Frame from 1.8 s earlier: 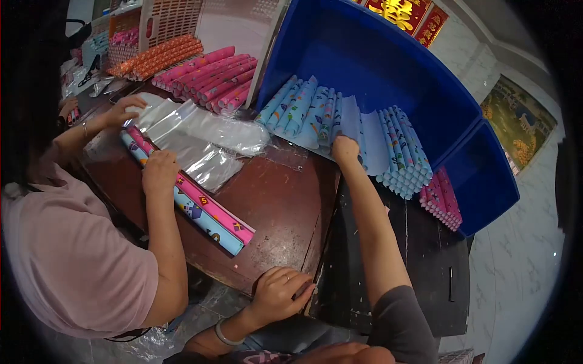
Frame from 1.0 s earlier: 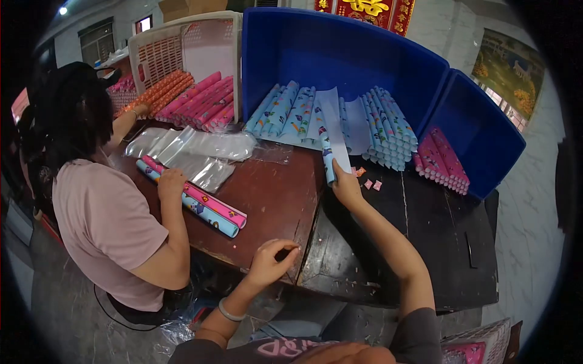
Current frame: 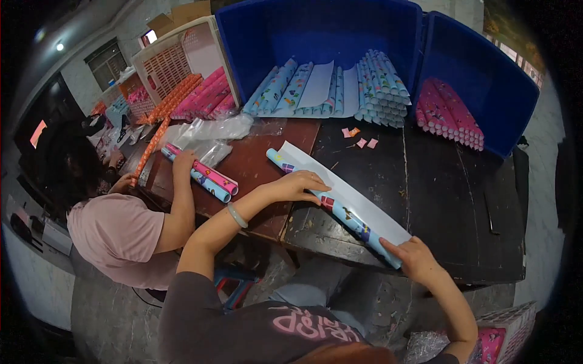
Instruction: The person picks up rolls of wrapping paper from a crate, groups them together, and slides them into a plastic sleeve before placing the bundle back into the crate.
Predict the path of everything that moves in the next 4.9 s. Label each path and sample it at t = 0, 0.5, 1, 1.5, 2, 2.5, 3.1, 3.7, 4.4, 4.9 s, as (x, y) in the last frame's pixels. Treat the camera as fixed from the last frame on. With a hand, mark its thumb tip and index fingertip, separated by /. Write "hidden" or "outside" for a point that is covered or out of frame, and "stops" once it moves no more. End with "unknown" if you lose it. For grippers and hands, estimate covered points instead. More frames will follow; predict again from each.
light blue patterned wrapping paper roll: (335, 205) (338, 212) (343, 203) (352, 197) (341, 190) (346, 180) (394, 167) (395, 144) (347, 107) (345, 94)
light blue patterned wrapping paper roll: (339, 90) (339, 90) (339, 90) (339, 90) (339, 90) (339, 90) (339, 90) (336, 84) (326, 84) (327, 84)
left hand: (317, 206)/(331, 192) (334, 219)/(339, 204) (338, 206)/(344, 187) (345, 206)/(342, 190) (339, 196)/(339, 186) (341, 182)/(344, 174) (336, 111)/(340, 98) (334, 110)/(335, 104) (325, 116)/(323, 113) (320, 107)/(318, 103)
right hand: (402, 260)/(382, 239) (368, 246)/(367, 224) (366, 226)/(371, 208) (369, 206)/(375, 190) (398, 225)/(398, 213) (405, 228)/(408, 204) (415, 247)/(417, 241) (407, 210)/(408, 206) (341, 126)/(343, 131) (342, 107)/(339, 113)

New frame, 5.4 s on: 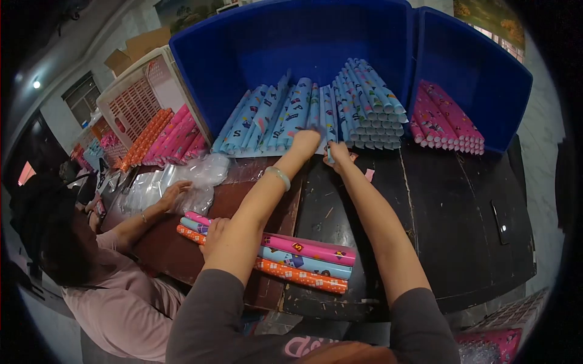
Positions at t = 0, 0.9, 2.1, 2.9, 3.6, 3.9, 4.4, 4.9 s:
light blue patterned wrapping paper roll: (314, 109) (318, 107) (323, 107) (320, 112) (319, 121) stops
bundle of pink, blue and orange wrapping paper rolls: (264, 253) (264, 253) (264, 253) (300, 255) (299, 234) (317, 226) (319, 236) (308, 238)
left hand: (313, 146)/(312, 142) (315, 143)/(312, 128) (325, 137)/(322, 131) (322, 146)/(322, 134) (261, 260)/(277, 235) (290, 259)/(298, 235) (308, 272)/(309, 244) (260, 271)/(255, 251)
right hand: (327, 142)/(326, 142) (329, 134)/(331, 127) (333, 139)/(338, 130) (329, 286)/(333, 241) (313, 283)/(306, 256) (347, 273)/(335, 249) (313, 279)/(317, 242) (304, 275)/(309, 246)

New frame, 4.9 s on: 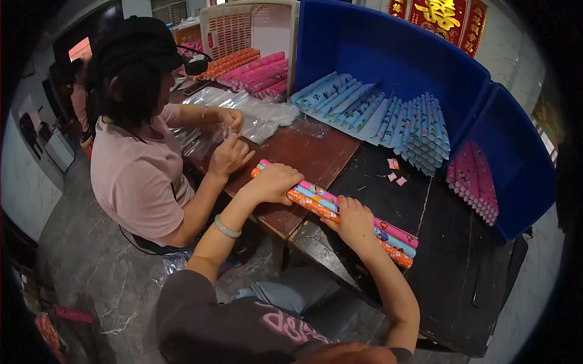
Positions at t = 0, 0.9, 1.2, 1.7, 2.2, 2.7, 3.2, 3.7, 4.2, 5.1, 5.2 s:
bundle of pink, blue and orange wrapping paper rolls: (328, 207) (317, 199) (321, 200) (321, 200) (350, 239) (370, 253) (394, 266) (397, 273) (387, 269) (374, 255) (373, 255)
clear plastic sleeve: (202, 139) (202, 139) (202, 139) (202, 139) (202, 139) (257, 173) (297, 198) (318, 209) (341, 228) (376, 256) (375, 257)
left hand: (290, 201)/(298, 182) (289, 194)/(294, 179) (288, 195)/(295, 181) (290, 192)/(296, 177) (325, 242)/(328, 212) (304, 229)/(325, 208) (368, 269)/(388, 247) (371, 274)/(394, 251) (381, 292)/(414, 260) (399, 319)/(421, 294) (398, 320)/(428, 291)
right hand: (324, 221)/(341, 199) (323, 215)/(339, 195) (323, 217)/(339, 196) (325, 216)/(339, 194) (351, 255)/(367, 230) (358, 263)/(377, 239) (383, 280)/(404, 257) (457, 306)/(455, 294) (447, 305)/(447, 291) (432, 310)/(435, 293) (433, 306)/(436, 291)

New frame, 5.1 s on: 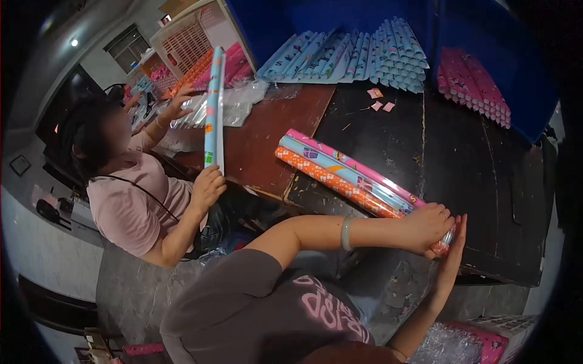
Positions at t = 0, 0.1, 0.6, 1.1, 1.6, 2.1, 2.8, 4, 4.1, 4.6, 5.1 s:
bundle of pink, blue and orange wrapping paper rolls: (364, 187) (364, 186) (377, 192) (378, 198) (369, 196) (367, 194) (370, 197) (366, 192) (367, 192) (365, 191) (365, 197)
clear plastic sleeve: (366, 187) (364, 187) (396, 194) (406, 196) (384, 190) (361, 177) (367, 185) (357, 173) (357, 173) (359, 172) (368, 180)
left hand: (429, 256)/(447, 221) (429, 257)/(452, 215) (359, 210)/(375, 165) (366, 216)/(381, 170) (359, 210)/(370, 164) (357, 211)/(366, 165) unknown
right hand: (463, 237)/(464, 216) (464, 233)/(465, 213) (452, 233)/(467, 219) (486, 271)/(484, 261) (457, 252)/(453, 251) (457, 249)/(456, 256) (463, 235)/(460, 238) (463, 226)/(460, 236) (464, 226)/(460, 235) (461, 229)/(459, 236) (455, 244)/(454, 248)

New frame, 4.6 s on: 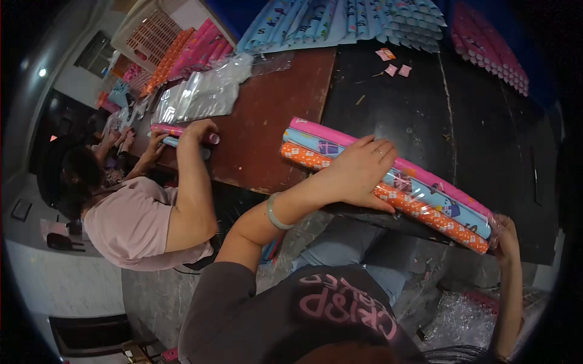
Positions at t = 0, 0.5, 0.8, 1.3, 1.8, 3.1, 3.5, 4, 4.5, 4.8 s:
bundle of pink, blue and orange wrapping paper rolls: (392, 179) (390, 182) (394, 181) (393, 180) (396, 181) (416, 187) (408, 192) (418, 215) (442, 244) (434, 239)
clear plastic sleeve: (401, 183) (399, 185) (401, 184) (401, 183) (401, 184) (420, 190) (418, 200) (425, 227) (437, 251) (430, 245)
right hand: (491, 217)/(488, 223) (486, 235)/(484, 238) (488, 227)/(486, 237) (491, 240)/(492, 243) (487, 250)/(488, 258) (503, 268)/(498, 229) (462, 263)/(480, 234) (473, 291)/(465, 280) (469, 285)/(458, 277) (441, 294)/(434, 295)

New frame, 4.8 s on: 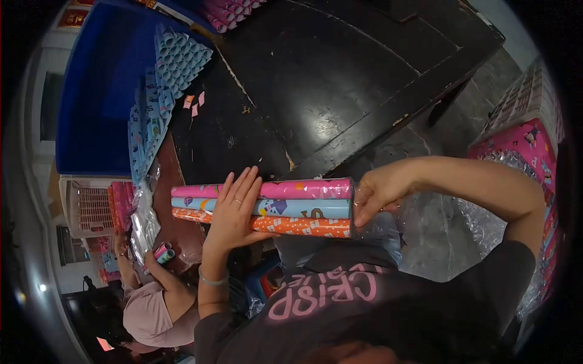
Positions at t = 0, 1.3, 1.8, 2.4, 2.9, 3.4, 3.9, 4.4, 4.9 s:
bundle of pink, blue and orange wrapping paper rolls: (260, 207) (403, 197) (500, 285) (543, 204) (541, 190) (543, 191) hidden hidden hidden
clear plastic sleeve: (278, 207) (404, 209) (491, 288) (532, 211) (534, 197) (537, 198) hidden hidden hidden
left hand: (279, 231)/(261, 181) (413, 273)/(432, 254) (487, 299)/(486, 297) (505, 215)/(503, 220) (475, 209)/(478, 215) (394, 196)/(402, 199) (295, 242)/(300, 229) (178, 250)/(175, 243) (192, 232)/(186, 223)
right hand: (357, 226)/(362, 229) (417, 303)/(417, 299) (413, 327)/(414, 322) (522, 210)/(514, 199) (541, 194)/(527, 183) (458, 260)/(455, 253) (323, 273)/(298, 271) (267, 272)/(258, 269) (156, 276)/(158, 273)

